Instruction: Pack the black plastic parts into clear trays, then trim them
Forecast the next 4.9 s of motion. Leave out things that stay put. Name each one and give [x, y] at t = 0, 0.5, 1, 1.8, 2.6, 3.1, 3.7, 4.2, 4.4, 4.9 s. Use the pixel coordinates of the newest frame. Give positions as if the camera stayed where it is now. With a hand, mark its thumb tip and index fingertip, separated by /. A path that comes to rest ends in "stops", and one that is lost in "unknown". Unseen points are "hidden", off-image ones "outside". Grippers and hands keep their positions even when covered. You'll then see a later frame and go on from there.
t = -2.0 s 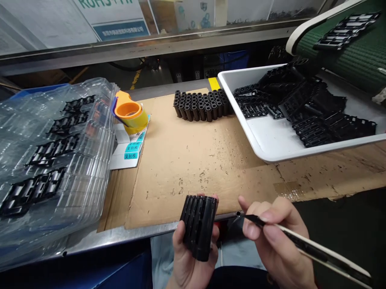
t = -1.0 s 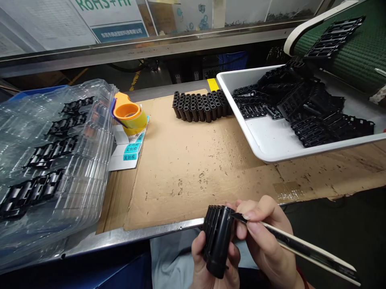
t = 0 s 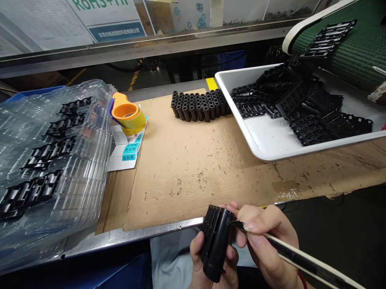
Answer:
cream utility knife: [296, 257] [296, 249] [304, 224] [250, 208] [254, 210] [260, 207] [247, 267] [267, 258] [259, 260] [260, 258]
black plastic tube holder: [216, 241] [215, 242] [186, 250] [200, 223] [209, 229] [189, 218] [182, 225] [187, 224] [186, 223] [188, 221]
left hand: [204, 229]/[221, 226] [203, 231]/[222, 214] [173, 237]/[183, 188] [180, 205]/[218, 192] [193, 204]/[236, 219] [171, 206]/[207, 198] [164, 225]/[207, 229] [167, 228]/[213, 236] [166, 224]/[209, 232] [167, 220]/[209, 237]
right hand: [248, 229]/[252, 235] [252, 228]/[257, 234] [274, 209]/[267, 201] [234, 202]/[238, 219] [230, 211]/[239, 230] [247, 197]/[246, 213] [233, 253]/[220, 246] [230, 239]/[221, 244] [234, 238]/[223, 240] [232, 236]/[221, 241]

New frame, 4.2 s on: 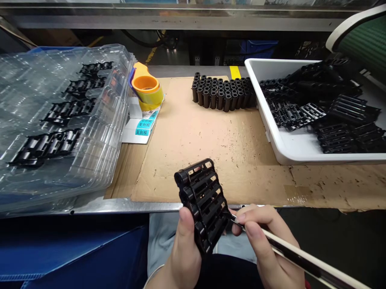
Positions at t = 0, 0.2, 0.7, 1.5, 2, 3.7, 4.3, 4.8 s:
cream utility knife: [289, 254] [282, 255] [282, 253] [285, 257] [289, 252] hidden [282, 187] outside
black plastic tube holder: [203, 206] [202, 203] [202, 202] [204, 205] [203, 202] [186, 80] [183, 89] [181, 94]
left hand: [185, 205]/[226, 222] [184, 200]/[223, 217] [184, 198]/[220, 222] [186, 198]/[231, 223] [185, 192]/[227, 217] [184, 83]/[181, 85] [174, 88]/[170, 89] [187, 102]/[176, 96]
right hand: [247, 229]/[236, 231] [253, 228]/[240, 228] [250, 226]/[237, 228] [253, 226]/[239, 231] [256, 224]/[244, 224] unknown

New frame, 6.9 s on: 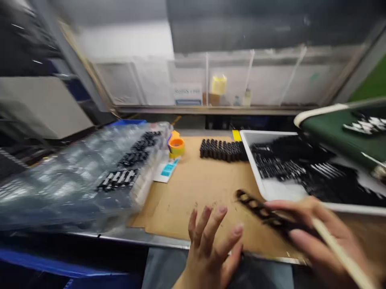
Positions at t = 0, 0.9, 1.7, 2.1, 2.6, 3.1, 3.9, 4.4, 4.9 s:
cream utility knife: [338, 251] [268, 278] [277, 258] [284, 269] [282, 266] [280, 265] [285, 270] [284, 255] [264, 277]
black plastic tube holder: [271, 218] [238, 279] [220, 258] [224, 242] [224, 240] [224, 239] [224, 249] [216, 247] [212, 252]
left hand: [226, 242]/[234, 228] outside/[250, 267] outside/[232, 249] [226, 288]/[221, 233] outside/[221, 230] outside/[218, 226] outside/[212, 226] outside/[219, 243] outside/[225, 237]
right hand: [278, 248]/[281, 241] [234, 259]/[256, 266] [252, 247]/[250, 241] [249, 256]/[250, 257] [250, 256]/[250, 259] [249, 258]/[248, 260] [252, 256]/[251, 260] [258, 249]/[256, 253] [238, 262]/[236, 264]

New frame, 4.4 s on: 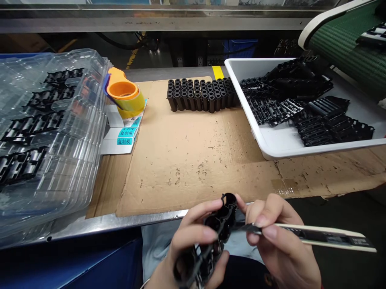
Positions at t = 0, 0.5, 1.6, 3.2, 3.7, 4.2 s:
cream utility knife: [311, 235] [285, 273] [273, 215] hidden hidden [366, 154]
black plastic tube holder: [208, 241] [202, 250] [206, 226] [155, 100] [159, 90] [163, 89]
left hand: [223, 255]/[211, 230] [235, 274]/[219, 213] [221, 230]/[208, 211] [159, 85]/[158, 94] [157, 70]/[159, 84] [172, 109]/[157, 104]
right hand: [267, 226]/[265, 233] [241, 246]/[241, 261] [236, 216]/[239, 227] unknown

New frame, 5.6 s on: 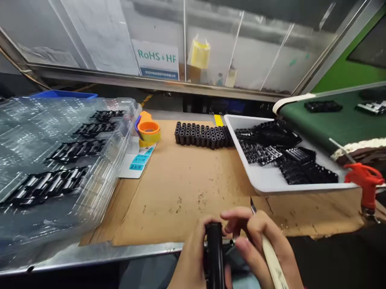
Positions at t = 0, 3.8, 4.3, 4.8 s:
cream utility knife: [270, 253] [279, 260] [276, 268] [266, 281]
black plastic tube holder: [215, 255] hidden [205, 261] [204, 278]
right hand: [241, 262]/[254, 274] [244, 259]/[242, 265] [237, 256]/[238, 256] [230, 270]/[231, 273]

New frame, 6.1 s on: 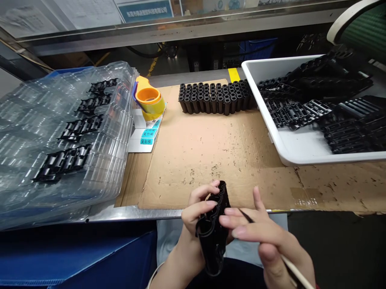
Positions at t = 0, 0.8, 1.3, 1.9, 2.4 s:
cream utility knife: [283, 258] [311, 211] [354, 188] outside [306, 106]
black plastic tube holder: [213, 228] [217, 150] hidden hidden [252, 117]
left hand: [232, 230]/[215, 208] [228, 137]/[220, 151] unknown
right hand: [258, 252]/[234, 239] [294, 193]/[274, 196] unknown

